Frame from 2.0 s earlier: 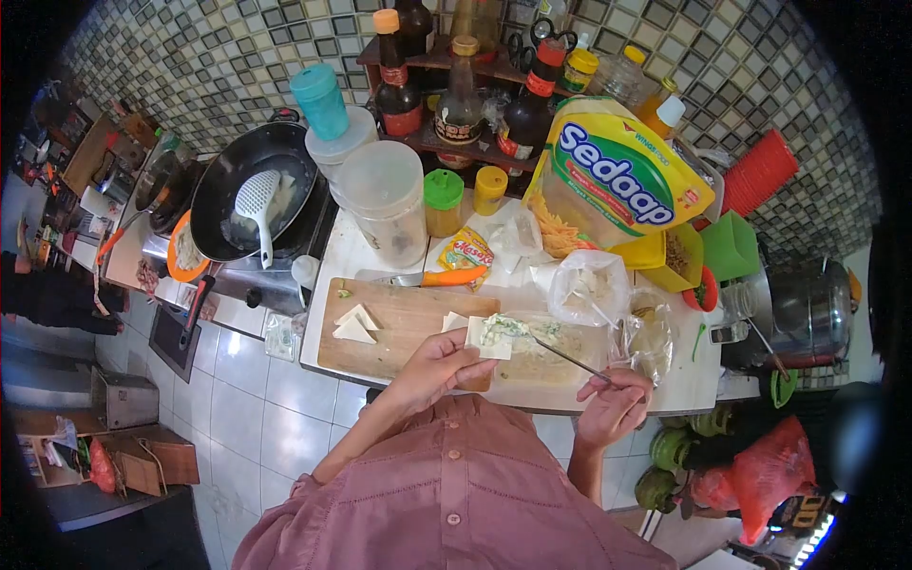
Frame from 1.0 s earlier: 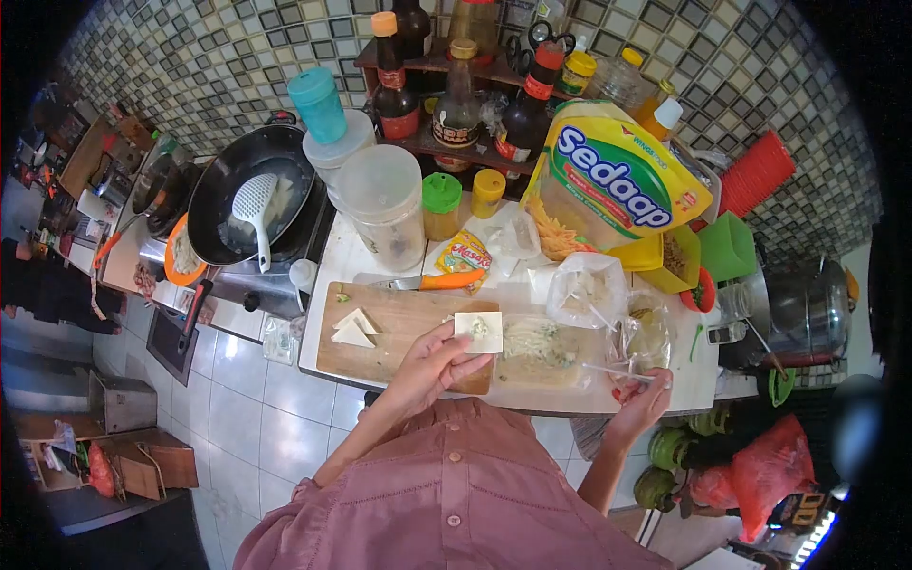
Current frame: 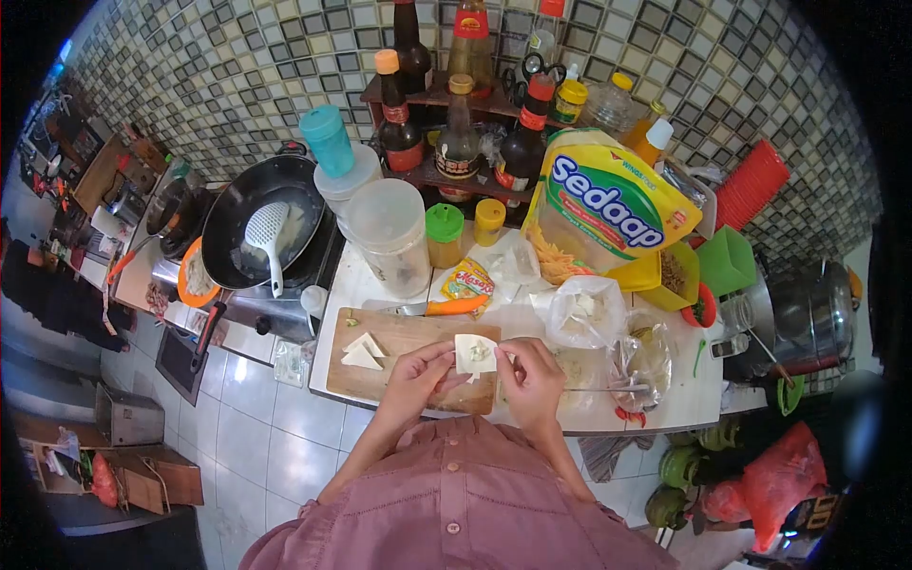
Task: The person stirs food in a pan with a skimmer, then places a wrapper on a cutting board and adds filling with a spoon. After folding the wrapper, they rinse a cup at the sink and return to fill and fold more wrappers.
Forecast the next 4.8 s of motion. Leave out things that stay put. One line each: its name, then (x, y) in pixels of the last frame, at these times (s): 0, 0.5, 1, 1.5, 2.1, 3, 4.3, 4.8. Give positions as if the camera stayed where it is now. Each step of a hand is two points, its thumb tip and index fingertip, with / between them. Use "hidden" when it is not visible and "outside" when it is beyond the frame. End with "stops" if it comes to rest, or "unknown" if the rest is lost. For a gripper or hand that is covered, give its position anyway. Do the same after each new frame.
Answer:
pale dough wrapper: (476, 353) (473, 368) (465, 372) (460, 358) (460, 358) (350, 366) stops
pale dough wrapper: (462, 348) (462, 348) (462, 348) (462, 348) (462, 348) (462, 359) (447, 357) (442, 349)
left hand: (450, 358)/(462, 345) (465, 402)/(468, 339) (472, 390)/(464, 356) (467, 363)/(458, 350) (462, 365)/(462, 352) (350, 365)/(329, 352) (445, 357)/(448, 349) (434, 357)/(441, 342)
right hand: (502, 351)/(505, 347) (496, 358)/(497, 354) (485, 370)/(488, 360) (471, 377)/(480, 357) (482, 360)/(482, 355) (470, 370)/(484, 351) (624, 382)/(612, 384) (619, 387)/(618, 384)

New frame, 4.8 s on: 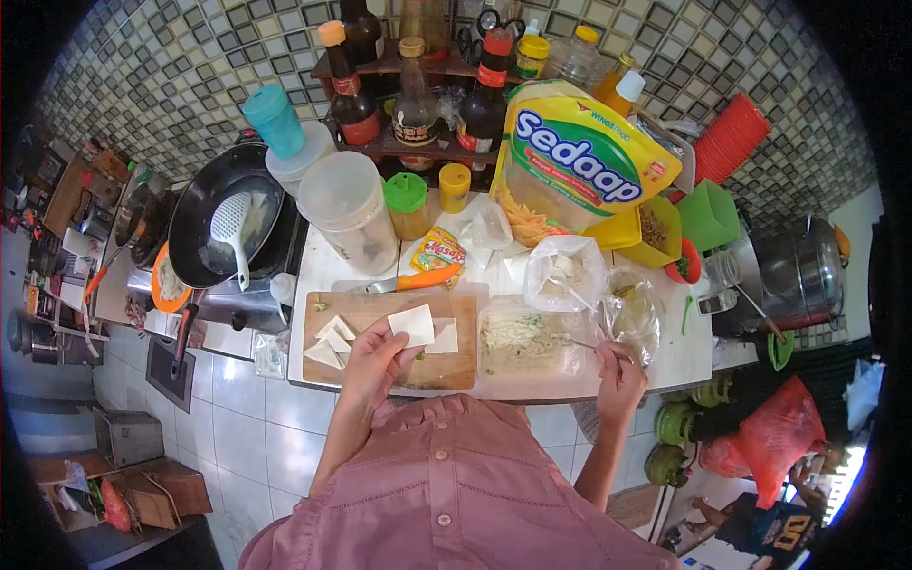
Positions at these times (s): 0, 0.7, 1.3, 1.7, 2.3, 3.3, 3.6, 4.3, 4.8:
metal spoon: (584, 345) (582, 353) (597, 346) (583, 350) (577, 352) (580, 356) (593, 357) (570, 352) (565, 353)
pale dough wrapper: (412, 326) (415, 324) (421, 329) (423, 329) (425, 329) stops
right hand: (606, 351)/(604, 348) (617, 347)/(605, 356) (623, 343)/(617, 342) (609, 348)/(602, 350) (611, 344)/(600, 345) (607, 348)/(598, 352) (627, 351)/(612, 358) (595, 341)/(584, 348) (608, 341)/(593, 350)

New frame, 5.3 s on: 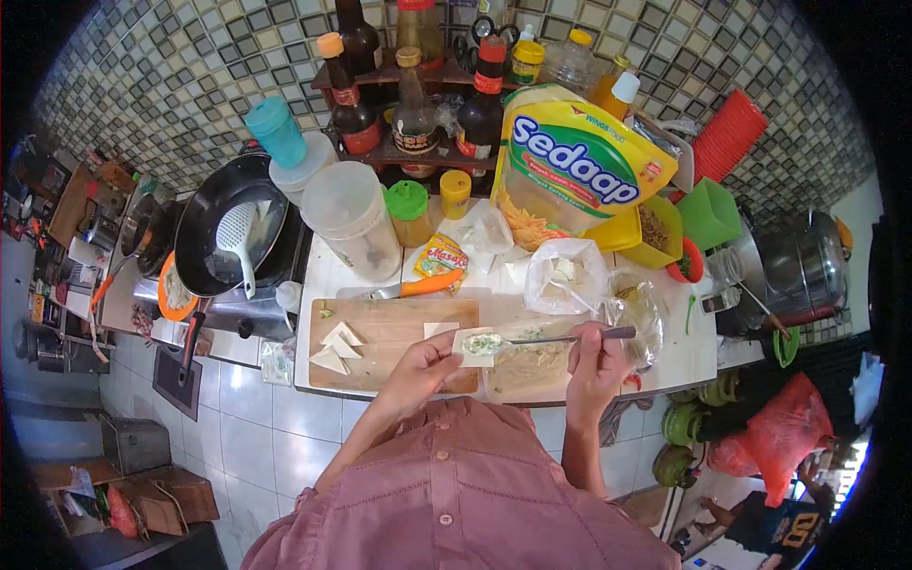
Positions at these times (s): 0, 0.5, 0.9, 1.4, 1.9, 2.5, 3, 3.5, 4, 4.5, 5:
metal spoon: (549, 339) (527, 363) (525, 376) (521, 377) (535, 367) (535, 359) (560, 346) (546, 357) (560, 356) (539, 366) (516, 379)
left hand: (463, 358)/(478, 338) (457, 358)/(472, 338) (451, 350)/(465, 333) stops
right hand: (593, 328)/(575, 336) (549, 381)/(557, 375) (531, 409)/(539, 391) (519, 410)/(531, 388) (537, 387)/(550, 374) (555, 368)/(549, 361) (607, 355)/(583, 351) (574, 365)/(563, 354) (580, 362)/(577, 354) (551, 379)/(554, 373) (521, 431)/(533, 410)

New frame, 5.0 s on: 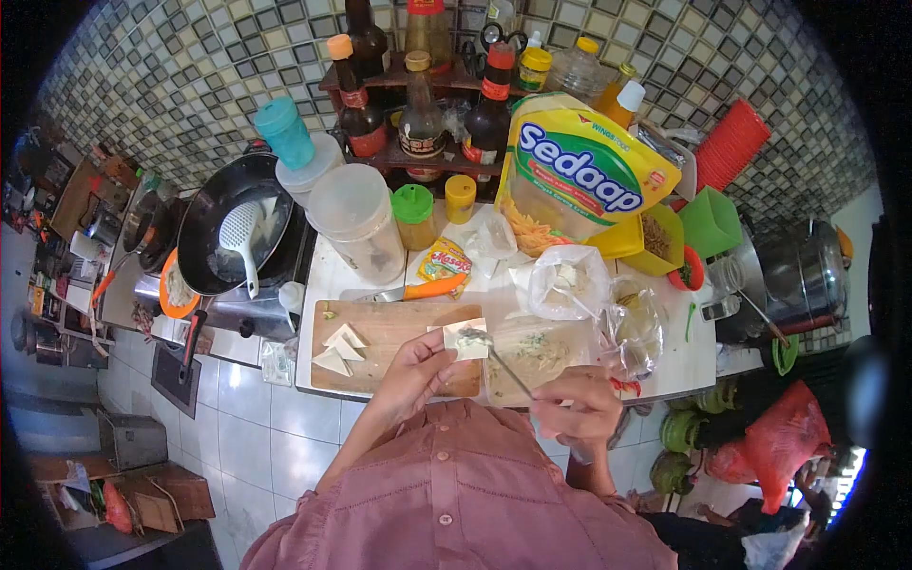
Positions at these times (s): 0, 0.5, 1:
metal spoon: (520, 383) (501, 411) (553, 359)
right hand: (524, 434)/(536, 414) (525, 446)/(512, 443) (563, 379)/(566, 371)

